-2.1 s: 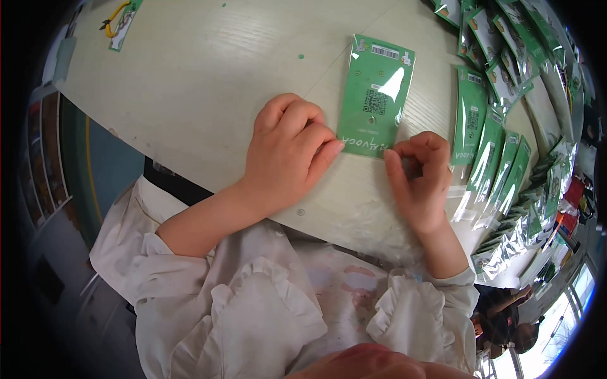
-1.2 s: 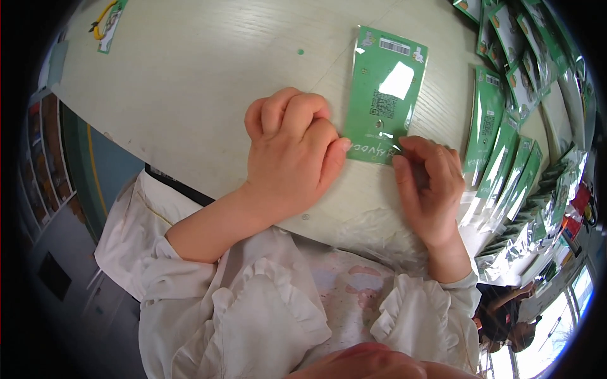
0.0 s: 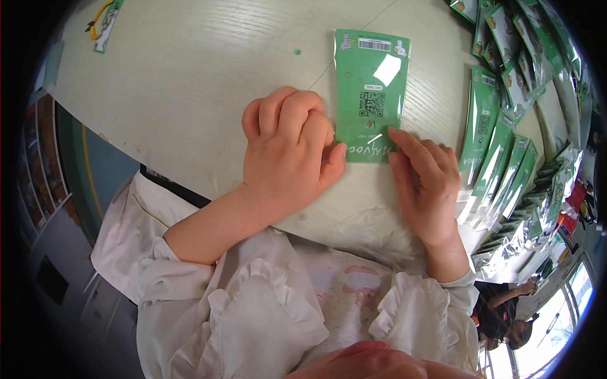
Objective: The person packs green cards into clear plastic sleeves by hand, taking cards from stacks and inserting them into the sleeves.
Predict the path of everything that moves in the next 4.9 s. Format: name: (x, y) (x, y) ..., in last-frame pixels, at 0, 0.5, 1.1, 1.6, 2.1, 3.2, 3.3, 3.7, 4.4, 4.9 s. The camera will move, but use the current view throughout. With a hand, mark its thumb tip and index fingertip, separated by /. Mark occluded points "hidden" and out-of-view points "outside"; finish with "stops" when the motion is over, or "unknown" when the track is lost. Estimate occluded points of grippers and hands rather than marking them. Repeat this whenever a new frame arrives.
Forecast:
green card in clear plastic sleeve: (371, 98) (371, 96) (522, 156) (547, 210) (546, 222) (533, 249) (531, 248) (508, 238) (509, 208) (515, 225)
left hand: (329, 147)/(322, 140) (330, 137)/(322, 107) (322, 140)/(347, 84) (486, 266)/(478, 219) (477, 254)/(471, 214) (488, 278)/(472, 237) (490, 285)/(476, 240) (536, 279)/(505, 227) (519, 268)/(488, 225) (515, 308)/(465, 262)
right hand: (399, 157)/(397, 137) (398, 117)/(408, 107) (511, 203)/(517, 195) (529, 249)/(535, 241) (525, 262)/(512, 243) (558, 270)/(525, 261) (531, 275)/(516, 260) (512, 256)/(515, 235) (522, 229)/(521, 213) (509, 254)/(528, 200)

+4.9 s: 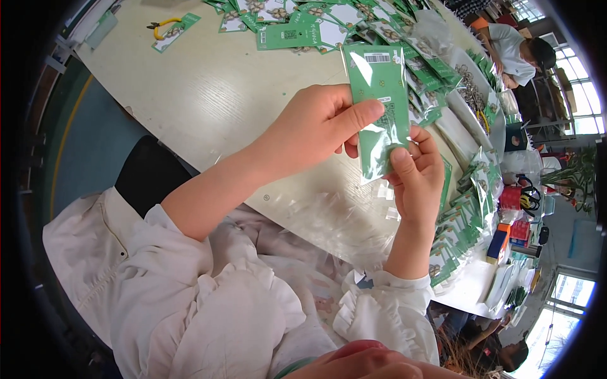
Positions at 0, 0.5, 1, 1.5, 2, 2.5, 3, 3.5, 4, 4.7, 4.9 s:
green card in clear plastic sleeve: (380, 112) (393, 114) (375, 114) (357, 118) (355, 119) (348, 118) (329, 122) (323, 128) (322, 134) (339, 125) (337, 132)
left hand: (378, 103)/(365, 132) (364, 135)/(346, 152) (362, 126)/(366, 136) (371, 114)/(376, 105) (368, 121)/(372, 112) (356, 111)/(356, 111) (339, 113)/(340, 111) (333, 115)/(336, 116) (334, 121)/(335, 125) (301, 155)/(308, 154) (299, 161)/(305, 159)
right hand: (401, 145)/(406, 130) (414, 155)/(424, 137) (406, 161)/(418, 142) (401, 155)/(406, 156) (395, 141)/(398, 134) (383, 140)/(389, 136) (362, 141)/(364, 139) (341, 182)/(339, 179) (348, 202)/(352, 206) (341, 192)/(349, 182) (343, 189)/(350, 169)

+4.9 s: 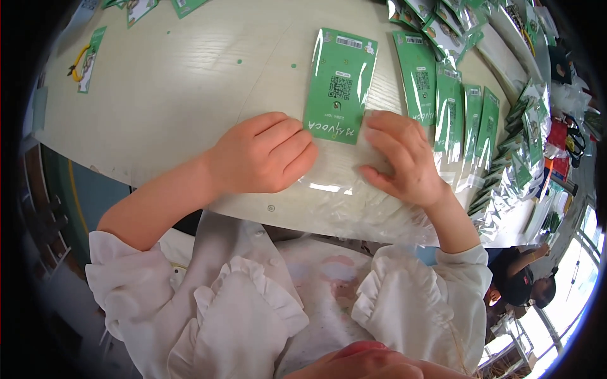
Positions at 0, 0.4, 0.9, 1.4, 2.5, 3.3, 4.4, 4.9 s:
green card in clear plastic sleeve: (340, 86) (345, 85) (345, 84) (350, 84) (349, 86) (351, 91) (343, 98) (339, 97)
left hand: (295, 146)/(303, 144) (301, 142)/(310, 127) (303, 130)/(307, 98) (308, 131)/(301, 124) (298, 141)/(307, 115) (289, 101)/(338, 101) (308, 112)/(327, 104) (304, 118)/(298, 109)
right hand: (367, 166)/(371, 142) (362, 151)/(363, 138) (363, 131)/(375, 109) (366, 132)/(372, 117) (366, 136)/(367, 124) (379, 145)/(386, 139) (377, 132)/(376, 117) (370, 133)/(388, 126)

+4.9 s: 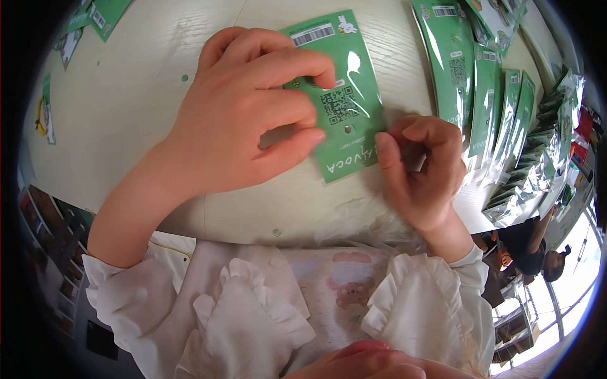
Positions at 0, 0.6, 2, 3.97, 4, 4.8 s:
green card in clear plastic sleeve: (337, 98) (333, 97) (466, 240) (417, 334) (419, 338) (434, 342)
left hand: (290, 135)/(280, 129) (292, 133)/(281, 129) (371, 293)/(380, 264) (392, 369)/(437, 315) (381, 370)/(428, 318) outside/(430, 310)
right hand: (382, 139)/(406, 133) (387, 128)/(405, 122) (502, 268)/(477, 254) (471, 312)/(483, 291) (467, 314)/(483, 295) (472, 296)/(491, 311)

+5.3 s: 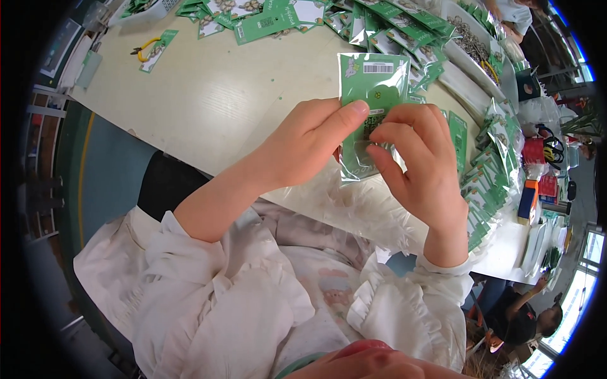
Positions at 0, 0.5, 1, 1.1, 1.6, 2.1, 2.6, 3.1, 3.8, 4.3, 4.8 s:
green card in clear plastic sleeve: (372, 117) (372, 129) (371, 120) (370, 125) (354, 133) (327, 108) (335, 115) (335, 109) (340, 115) stops
left hand: (359, 103)/(353, 140) (360, 114)/(352, 139) (360, 115)/(347, 140) (361, 115)/(348, 141) (342, 106)/(356, 127) (310, 95)/(306, 112) (317, 153)/(315, 148) (317, 144)/(314, 142) (321, 141)/(318, 150) (324, 145)/(316, 155) (321, 147)/(314, 155)
right hand: (380, 154)/(381, 136) (377, 159)/(376, 147) (359, 159)/(360, 148) (359, 159)/(359, 151) (373, 188)/(380, 199) (358, 169)/(352, 163) (357, 154)/(361, 128) (358, 147)/(360, 148) (359, 143)/(363, 152) (359, 149)/(363, 157) (358, 148)/(363, 155)

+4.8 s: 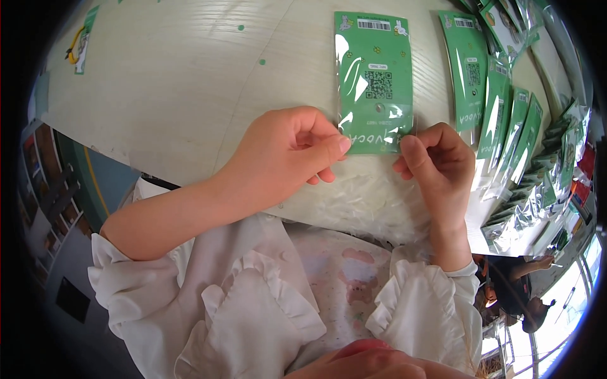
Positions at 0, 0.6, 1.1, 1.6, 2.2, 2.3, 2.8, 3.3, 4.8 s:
green card in clear plastic sleeve: (377, 83) (378, 84) (380, 86) (379, 90) (373, 99) (369, 100) (375, 119) (396, 157) (399, 150)
left hand: (346, 145)/(334, 152) (346, 143)/(334, 152) (347, 144)/(329, 144) (348, 132)/(343, 147) (342, 126)/(339, 147) (336, 129)/(336, 147) (326, 175)/(334, 180) (333, 196)/(335, 204) (391, 193)/(392, 169)
right hand: (406, 142)/(411, 152) (405, 141)/(411, 153) (407, 142)/(413, 154) (408, 149)/(414, 158) (407, 156)/(416, 164) (404, 158)/(413, 166) (424, 190)/(420, 164) (458, 200)/(436, 197) (443, 195)/(433, 199)

